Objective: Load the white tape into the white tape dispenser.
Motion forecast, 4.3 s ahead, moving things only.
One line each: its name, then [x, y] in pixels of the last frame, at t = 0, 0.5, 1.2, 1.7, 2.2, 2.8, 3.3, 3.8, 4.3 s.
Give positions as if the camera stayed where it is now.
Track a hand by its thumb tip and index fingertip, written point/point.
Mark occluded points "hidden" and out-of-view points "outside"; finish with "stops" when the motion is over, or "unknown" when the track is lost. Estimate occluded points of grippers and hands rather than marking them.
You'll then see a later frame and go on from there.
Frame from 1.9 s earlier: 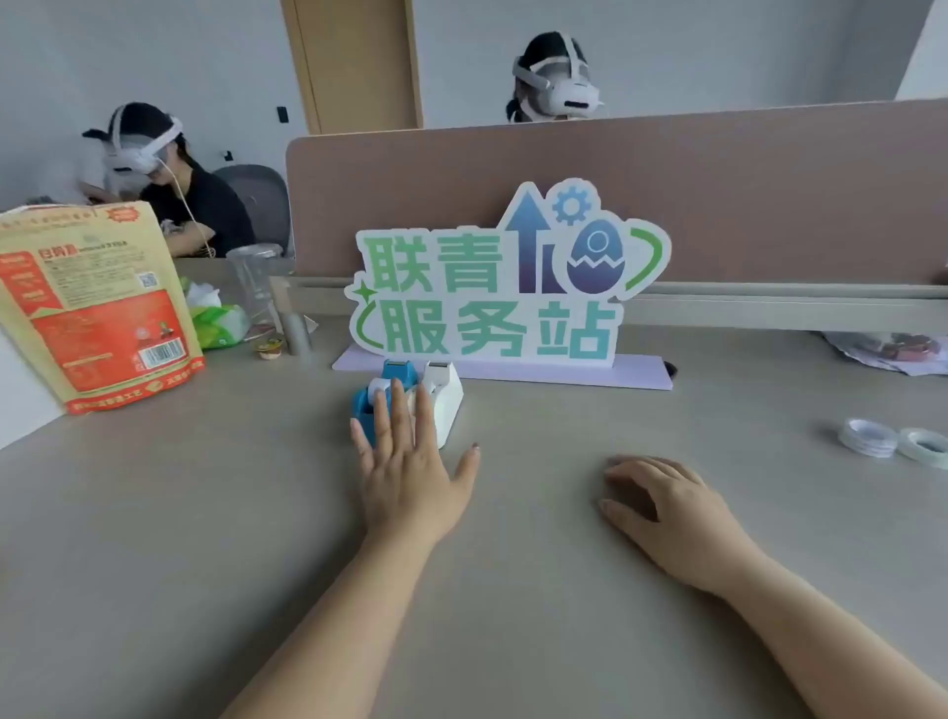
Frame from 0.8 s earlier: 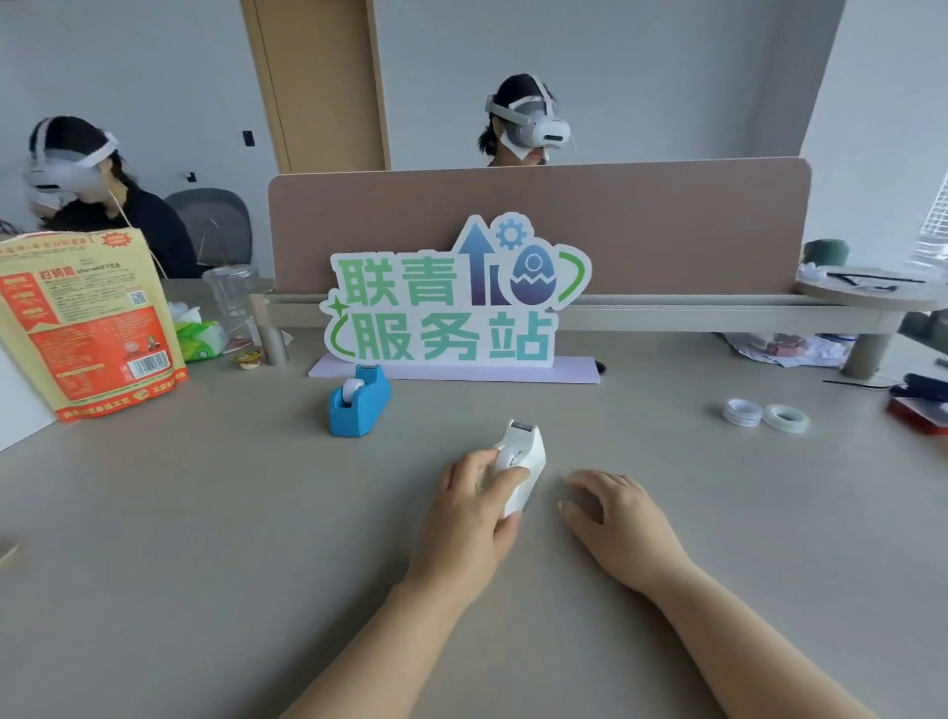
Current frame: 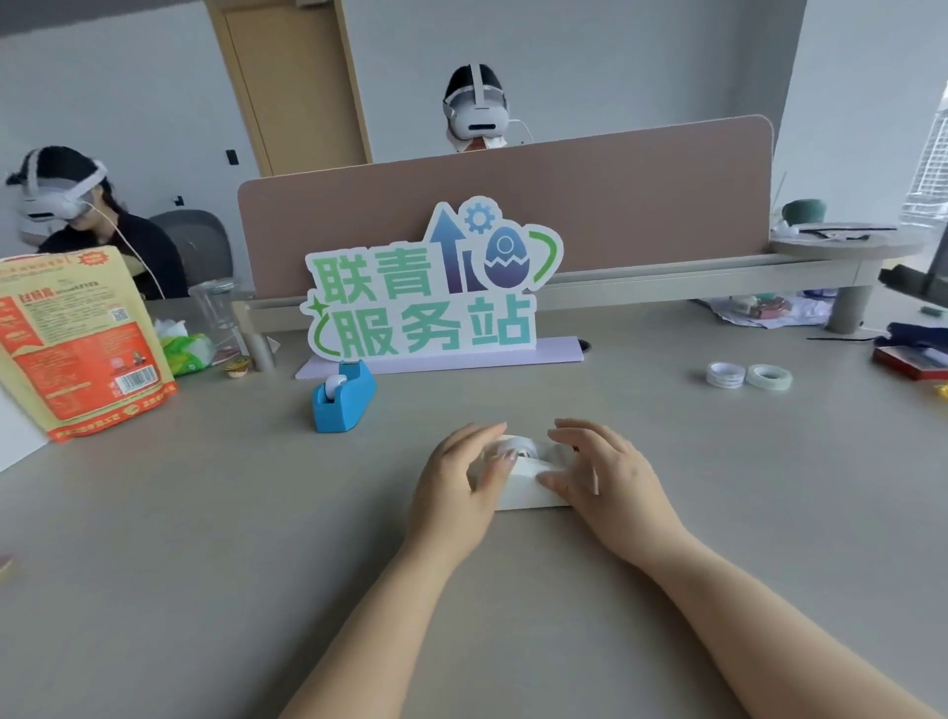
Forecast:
thin white tape roll: [515, 448] [524, 449] [522, 434] [712, 444] [714, 464] [718, 475] [709, 498] [701, 504] [752, 471]
small white dispenser spindle: [518, 455] [521, 454] [521, 437] [710, 449] [714, 471] [718, 479] [732, 462] [692, 451] [691, 450]
left hand: [511, 454]/[504, 423] [509, 444]/[521, 432] [502, 424]/[512, 409] [694, 439]/[702, 423] [712, 466]/[707, 442] [702, 465]/[708, 440] [700, 479]/[686, 450] [700, 464]/[691, 437] [698, 459]/[688, 435]
right hand: [538, 477]/[549, 438] [534, 489]/[545, 434] [545, 466]/[554, 425] [720, 452]/[703, 451] [720, 465]/[712, 462] [746, 456]/[728, 466] [744, 456]/[742, 463] [732, 463]/[727, 469] [751, 472]/[739, 475]

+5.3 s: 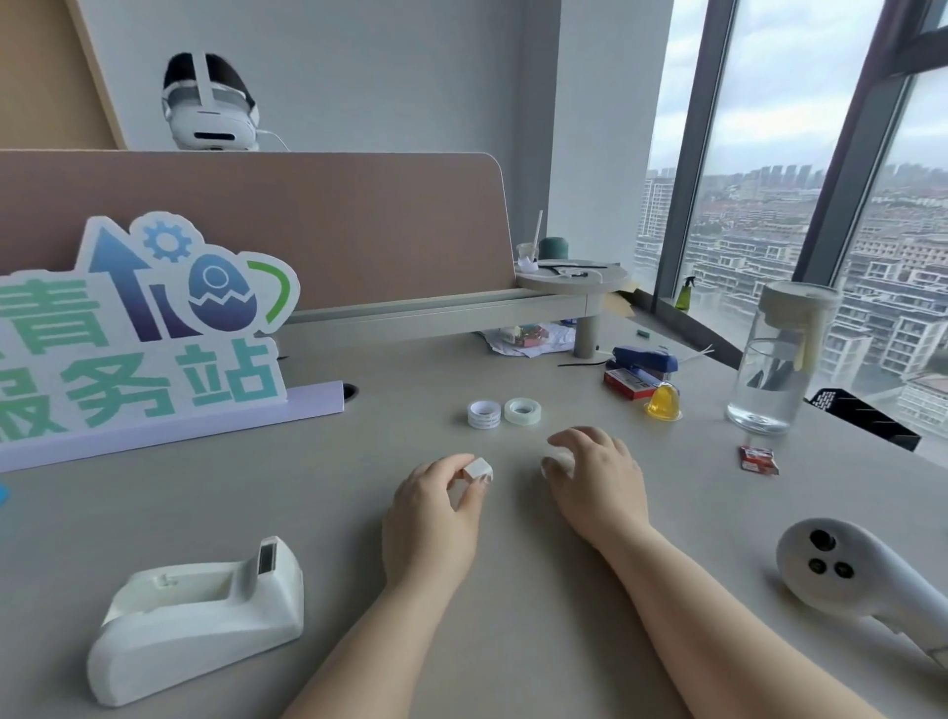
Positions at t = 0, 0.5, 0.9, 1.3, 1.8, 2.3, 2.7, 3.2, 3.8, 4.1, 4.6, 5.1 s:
thin white tape roll: [555, 467] [558, 474] [561, 481] [565, 489] stops
small white dispenser spindle: [478, 470] [460, 456] [456, 501] [417, 575] [425, 563] [431, 567] [427, 599] [407, 615] [408, 583] [413, 566] [420, 556] [416, 550]
translucent whitish tape roll: [523, 411] [518, 420] [529, 463] [453, 549] [436, 557] [440, 565] [446, 590] [456, 577] [443, 555] [434, 559] [427, 557] [426, 551]
left hand: [482, 474]/[476, 455] [463, 458]/[459, 442] [461, 516]/[456, 484] [422, 591]/[412, 560] [432, 578]/[422, 546] [440, 582]/[429, 545] [437, 608]/[438, 528] [423, 628]/[421, 561] [425, 591]/[415, 533] [423, 579]/[415, 535] [416, 566]/[413, 541] [416, 563]/[410, 541]
right hand: [551, 453]/[548, 437] [513, 426]/[522, 412] [514, 468]/[518, 467] [462, 559]/[458, 565] [451, 562]/[438, 565] [454, 568]/[449, 573] [462, 578]/[457, 584] [464, 570]/[464, 580] [456, 555]/[449, 556] [451, 555]/[429, 541] [445, 552]/[418, 531] [446, 549]/[416, 526]

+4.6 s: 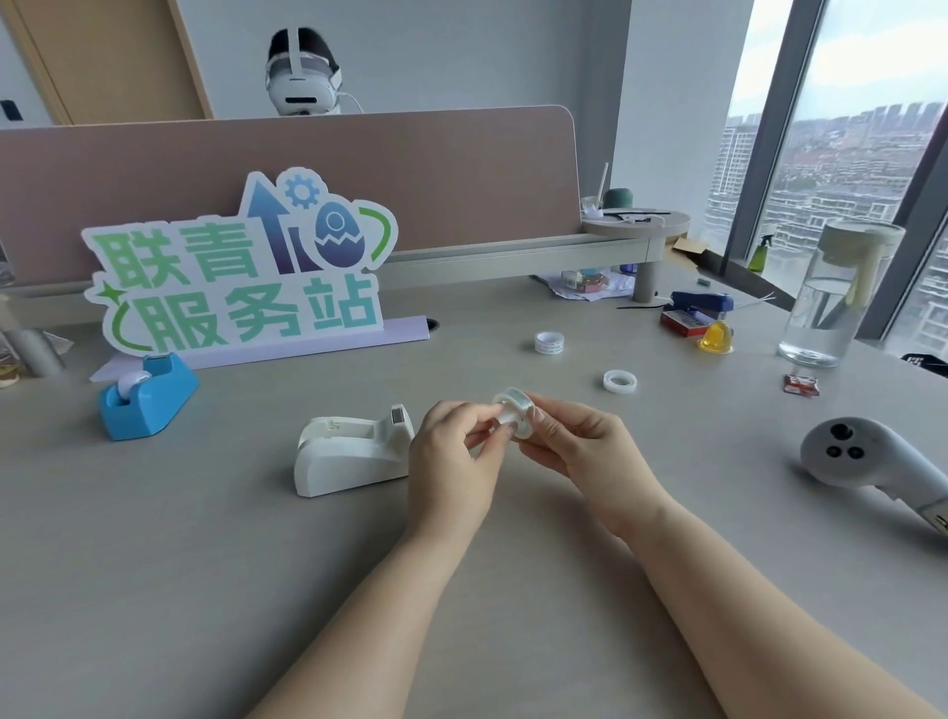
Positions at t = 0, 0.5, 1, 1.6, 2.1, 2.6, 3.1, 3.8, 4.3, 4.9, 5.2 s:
small white dispenser spindle: [508, 417] [506, 411] [509, 422] [509, 420] [512, 424] [519, 426] [517, 421] [518, 424] [520, 429] [520, 427] [530, 416]
left hand: [505, 423]/[503, 406] [505, 421]/[502, 404] [512, 427]/[508, 413] [512, 426]/[511, 413] [513, 421]/[512, 409] [526, 432]/[502, 397] [536, 431]/[509, 411] [505, 416]/[507, 410] [507, 426]/[515, 419] [512, 421]/[522, 415] [531, 431]/[529, 406]
right hand: [529, 409]/[508, 397] [530, 407]/[507, 393] [526, 416]/[507, 406] [530, 416]/[507, 408] [522, 420]/[505, 415] [530, 418]/[519, 421] [527, 416]/[510, 412] [519, 435]/[509, 418] [516, 444]/[511, 430] [513, 436]/[511, 420] [534, 419]/[525, 410]

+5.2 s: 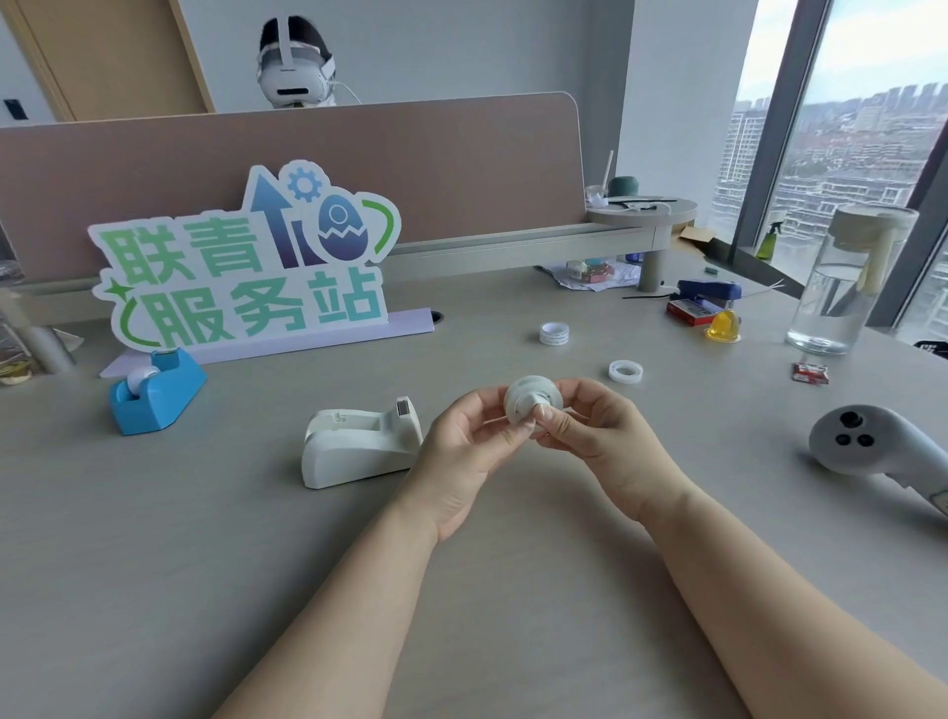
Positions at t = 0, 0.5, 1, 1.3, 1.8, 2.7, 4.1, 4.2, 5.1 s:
small white dispenser spindle: [535, 406] [528, 408] [527, 410] [522, 412] [518, 415] [514, 422] [323, 400] [327, 402] [338, 422]
translucent whitish tape roll: [533, 402] [527, 402] [526, 404] [522, 408] [517, 410] [514, 417] [323, 392] [327, 395] [338, 416]
left hand: [536, 422]/[534, 397] [531, 407]/[523, 393] [521, 410]/[517, 391] [510, 413]/[515, 396] [504, 416]/[511, 398] [502, 414]/[514, 390] [312, 404]/[306, 380] [315, 405]/[312, 380] [310, 424]/[317, 401]
right hand: [539, 409]/[530, 400] [533, 408]/[528, 399] [529, 410]/[529, 400] [527, 418]/[527, 390] [537, 405]/[531, 402] [534, 407]/[534, 417] [417, 376]/[409, 376] [412, 386]/[402, 378] [385, 415]/[363, 400]

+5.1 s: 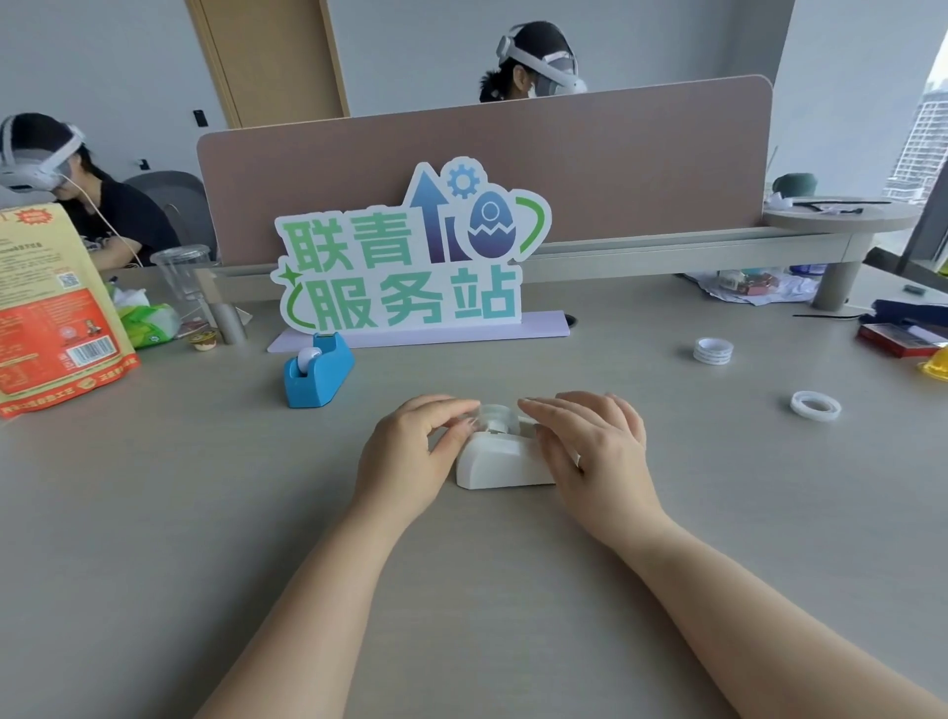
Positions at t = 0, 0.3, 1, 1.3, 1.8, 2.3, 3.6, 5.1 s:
white tape dispenser: [508, 457] [503, 459] [510, 458] [525, 457] [521, 456] [518, 456] [514, 460] [533, 454]
left hand: [469, 424]/[477, 402] [479, 436]/[491, 405] [498, 449]/[487, 417] [516, 444]/[505, 393] [511, 445]/[501, 400] [507, 442]/[496, 403] [506, 438]/[495, 413] [499, 438]/[505, 398]
right hand: [551, 426]/[525, 407] [546, 435]/[516, 415] [547, 431]/[518, 396] [552, 430]/[538, 400] [547, 430]/[535, 408] [541, 425]/[532, 409] [512, 397]/[505, 407] [583, 413]/[591, 418]

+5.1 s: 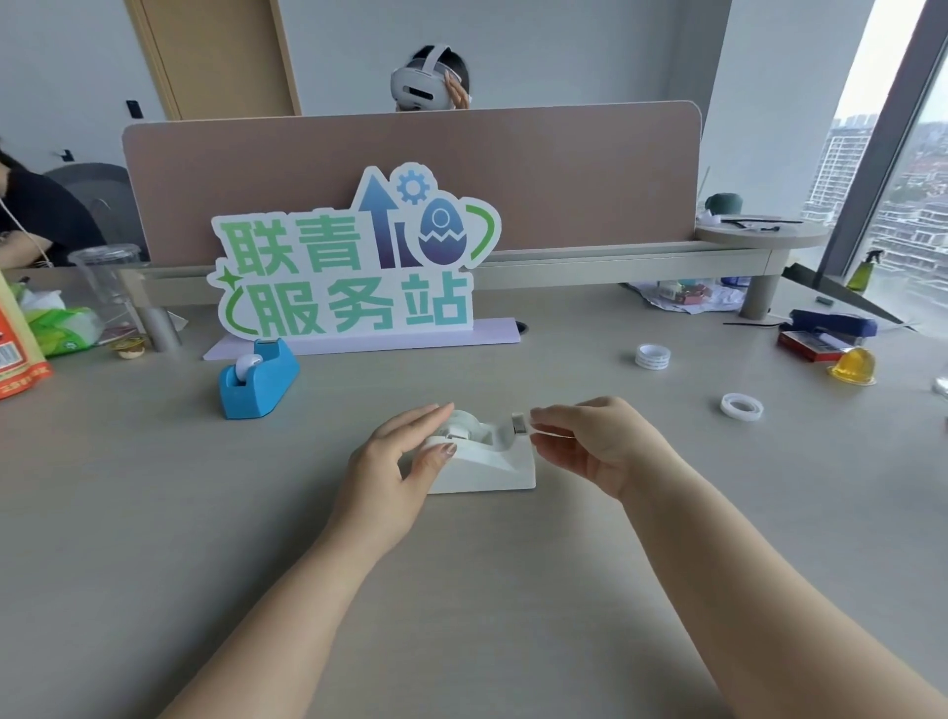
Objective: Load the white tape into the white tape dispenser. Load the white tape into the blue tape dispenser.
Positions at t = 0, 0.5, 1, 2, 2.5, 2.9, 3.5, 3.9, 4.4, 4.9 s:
white tape dispenser: [480, 460] [481, 460] [481, 460] [481, 459] [481, 461] [482, 460] [482, 460] [475, 460] [433, 466] [400, 416]
small white dispenser spindle: [458, 433] [459, 433] [459, 433] [459, 432] [458, 433] [459, 432] [458, 433] [453, 436] [429, 457] [399, 410]
translucent whitish tape roll: [461, 426] [462, 426] [462, 426] [462, 426] [461, 427] [462, 426] [460, 427] [452, 429] [427, 450] [397, 404]
left hand: [446, 444]/[452, 404] [447, 445]/[453, 407] [447, 444]/[454, 406] [446, 451]/[455, 407] [442, 452]/[454, 408] [443, 449]/[452, 408] [441, 449]/[449, 406] [443, 482]/[423, 430] [413, 512]/[411, 463] [385, 446]/[378, 407]
right hand: [529, 417]/[537, 422] [533, 421]/[540, 430] [532, 428]/[534, 437] [538, 429]/[534, 421] [554, 474]/[515, 418] [561, 478]/[515, 441] [558, 483]/[511, 443] [548, 475]/[538, 433] [444, 496]/[460, 481] [404, 436]/[409, 428]

